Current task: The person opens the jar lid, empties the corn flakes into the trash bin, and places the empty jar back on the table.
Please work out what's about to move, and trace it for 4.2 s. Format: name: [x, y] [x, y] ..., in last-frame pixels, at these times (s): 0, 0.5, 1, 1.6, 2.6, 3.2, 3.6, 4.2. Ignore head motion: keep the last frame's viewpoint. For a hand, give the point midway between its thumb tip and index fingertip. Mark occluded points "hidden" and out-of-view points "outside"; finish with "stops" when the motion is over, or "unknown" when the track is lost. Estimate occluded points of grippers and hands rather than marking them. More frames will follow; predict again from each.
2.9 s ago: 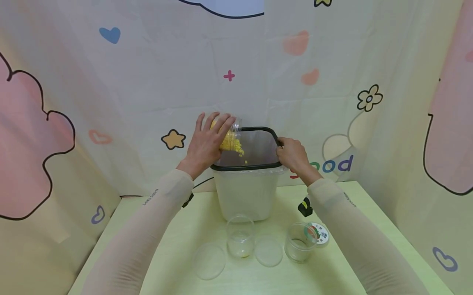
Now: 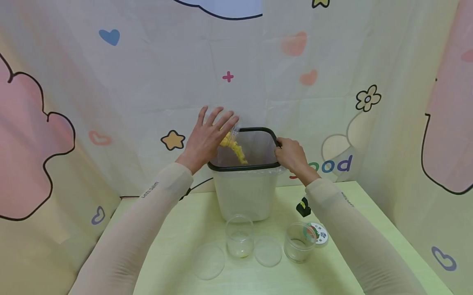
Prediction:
clear plastic corn flakes jar: hidden [223, 128] [224, 128] hidden [230, 128] stops

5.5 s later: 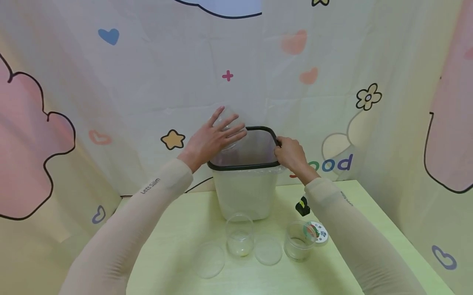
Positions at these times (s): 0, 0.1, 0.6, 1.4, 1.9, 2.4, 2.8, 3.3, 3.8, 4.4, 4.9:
clear plastic corn flakes jar: [229, 129] [228, 127] [223, 124] [213, 121] [208, 123] [203, 127] [197, 132] [191, 141] [187, 153] [185, 169] [188, 183]
left hand: [230, 140] [229, 139] [225, 134] [216, 124] [207, 125] [201, 131] [196, 136] [190, 144] [186, 155] [185, 170] [189, 183]
right hand: [276, 142] [276, 142] [276, 142] [275, 141] [273, 138] [267, 138] [263, 144] [263, 157] [260, 172] [256, 189] [256, 204]

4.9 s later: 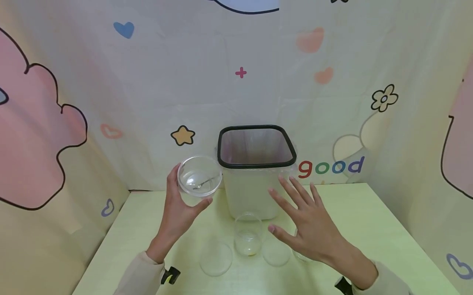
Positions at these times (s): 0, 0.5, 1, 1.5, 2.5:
clear plastic corn flakes jar: [199, 180] [199, 192] [202, 203] [205, 210] [204, 219]
left hand: [200, 180] [200, 190] [203, 200] [206, 208] [205, 216]
right hand: [269, 205] [265, 215] [262, 225] unknown

